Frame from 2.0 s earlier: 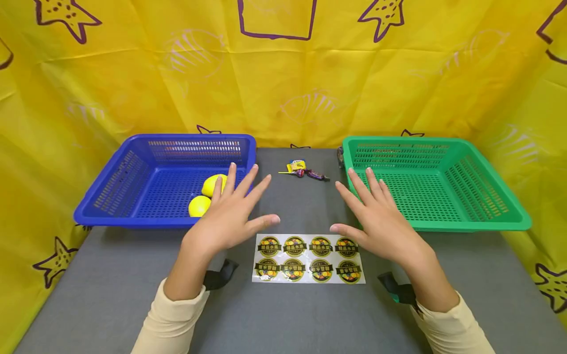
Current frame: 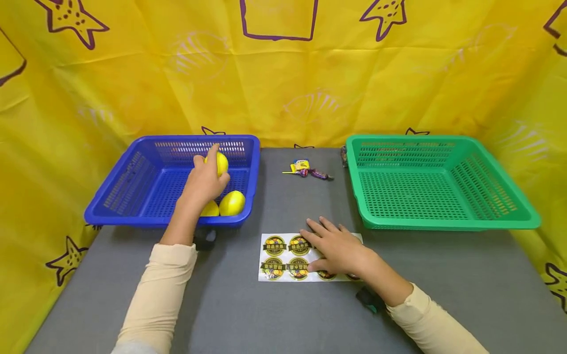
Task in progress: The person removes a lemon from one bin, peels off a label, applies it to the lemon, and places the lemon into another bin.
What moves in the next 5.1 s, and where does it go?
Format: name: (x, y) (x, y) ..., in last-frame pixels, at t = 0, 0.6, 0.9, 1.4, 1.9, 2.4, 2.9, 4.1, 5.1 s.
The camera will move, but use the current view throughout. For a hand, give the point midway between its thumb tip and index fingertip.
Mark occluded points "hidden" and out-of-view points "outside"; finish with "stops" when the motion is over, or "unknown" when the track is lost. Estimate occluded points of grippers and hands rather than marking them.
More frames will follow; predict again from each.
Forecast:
yellow lemon: (217, 164) (291, 206) (288, 205) (287, 205) (283, 205) (279, 207) (297, 207) (297, 209) (293, 209)
white sticker sheet: (313, 258) (321, 257) (324, 257) (328, 256) stops
round black and gold sticker: (275, 246) (275, 246) (275, 246) (275, 246) (275, 246) (275, 246) (275, 246) (288, 238) (289, 200)
left hand: (218, 158) (294, 201) (291, 201) (290, 201) (285, 200) (279, 205) (297, 205) (288, 247) (287, 194)

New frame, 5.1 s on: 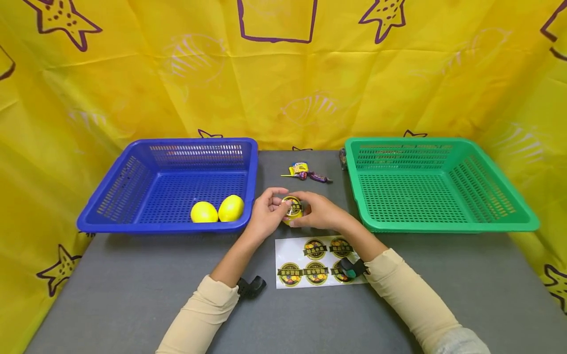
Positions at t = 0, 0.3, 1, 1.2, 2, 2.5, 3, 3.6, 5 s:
yellow lemon: (291, 212) (293, 214) (295, 216) (295, 217) (295, 218) (295, 221) (294, 221) (298, 220) (365, 173)
round black and gold sticker: (291, 206) (293, 207) (295, 210) (295, 211) (296, 212) (295, 215) (294, 216) (301, 217) (364, 170)
left hand: (286, 198) (287, 199) (288, 205) (287, 208) (290, 208) (288, 211) (286, 212) (289, 210) (259, 193)
right hand: (285, 211) (290, 215) (292, 218) (292, 218) (292, 219) (291, 211) (295, 213) (290, 220) (360, 172)

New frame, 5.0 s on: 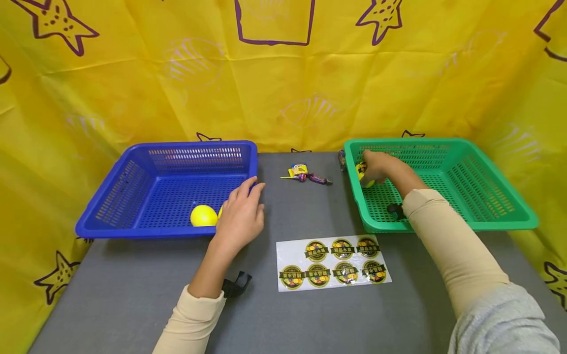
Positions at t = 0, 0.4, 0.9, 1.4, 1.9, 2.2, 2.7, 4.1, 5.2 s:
yellow lemon: (203, 216) (203, 216) (203, 216) (203, 216) (205, 215) (206, 215) (207, 208) (306, 205) (306, 205)
left hand: (259, 195) (259, 197) (262, 196) (209, 196) (208, 215) (207, 216) (208, 209) (309, 202) (313, 243)
right hand: (360, 172) (361, 172) (362, 174) (371, 188) (363, 227) (364, 228) (362, 229) (364, 231) (333, 250)

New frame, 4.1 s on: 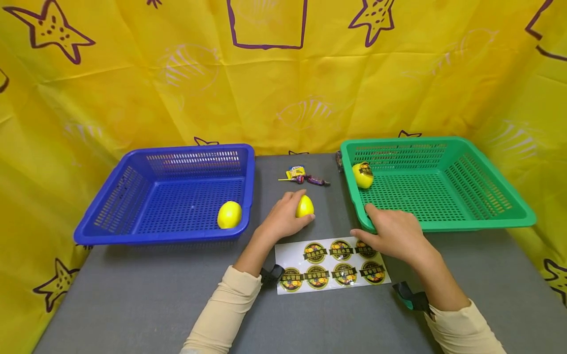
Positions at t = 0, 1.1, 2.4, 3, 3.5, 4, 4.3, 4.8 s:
round black and gold sticker: (315, 253) (315, 253) (308, 225) (302, 201) (304, 201) (303, 203) stops
left hand: (307, 203) (311, 244) (305, 220) (296, 192) (296, 193) (297, 195) (298, 196) (296, 201)
right hand: (361, 231) (331, 251) (330, 264) (310, 211) (303, 199) (306, 196) (303, 197) (302, 199)

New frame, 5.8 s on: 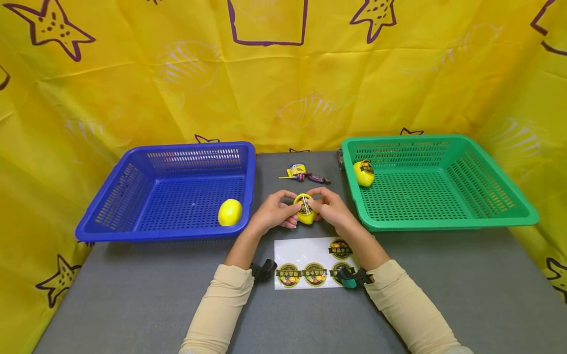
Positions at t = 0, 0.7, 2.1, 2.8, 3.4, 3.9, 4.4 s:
yellow lemon: (305, 209) (303, 209) (297, 216) (305, 207) (391, 158) (387, 174) (384, 172)
round black and gold sticker: (304, 205) (300, 203) (291, 214) (302, 204) (390, 151) (383, 169) (382, 167)
left hand: (296, 203) (289, 202) (258, 184) stops
right hand: (305, 198) (305, 194) (287, 220) (301, 208) (385, 151) (380, 172) (380, 169)

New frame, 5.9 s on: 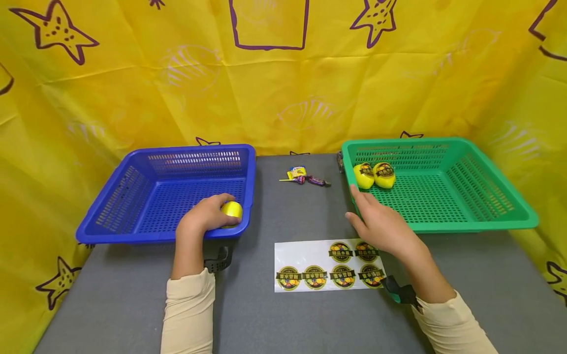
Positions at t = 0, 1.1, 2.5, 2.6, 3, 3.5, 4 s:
yellow lemon: (231, 212) (287, 187) (294, 213) (295, 213) (308, 215) (297, 218) (296, 219)
left hand: (233, 211) (286, 185) (296, 214) (299, 215) (310, 219) stops
right hand: (348, 201) (348, 201) (338, 261) (341, 263) (355, 264) stops

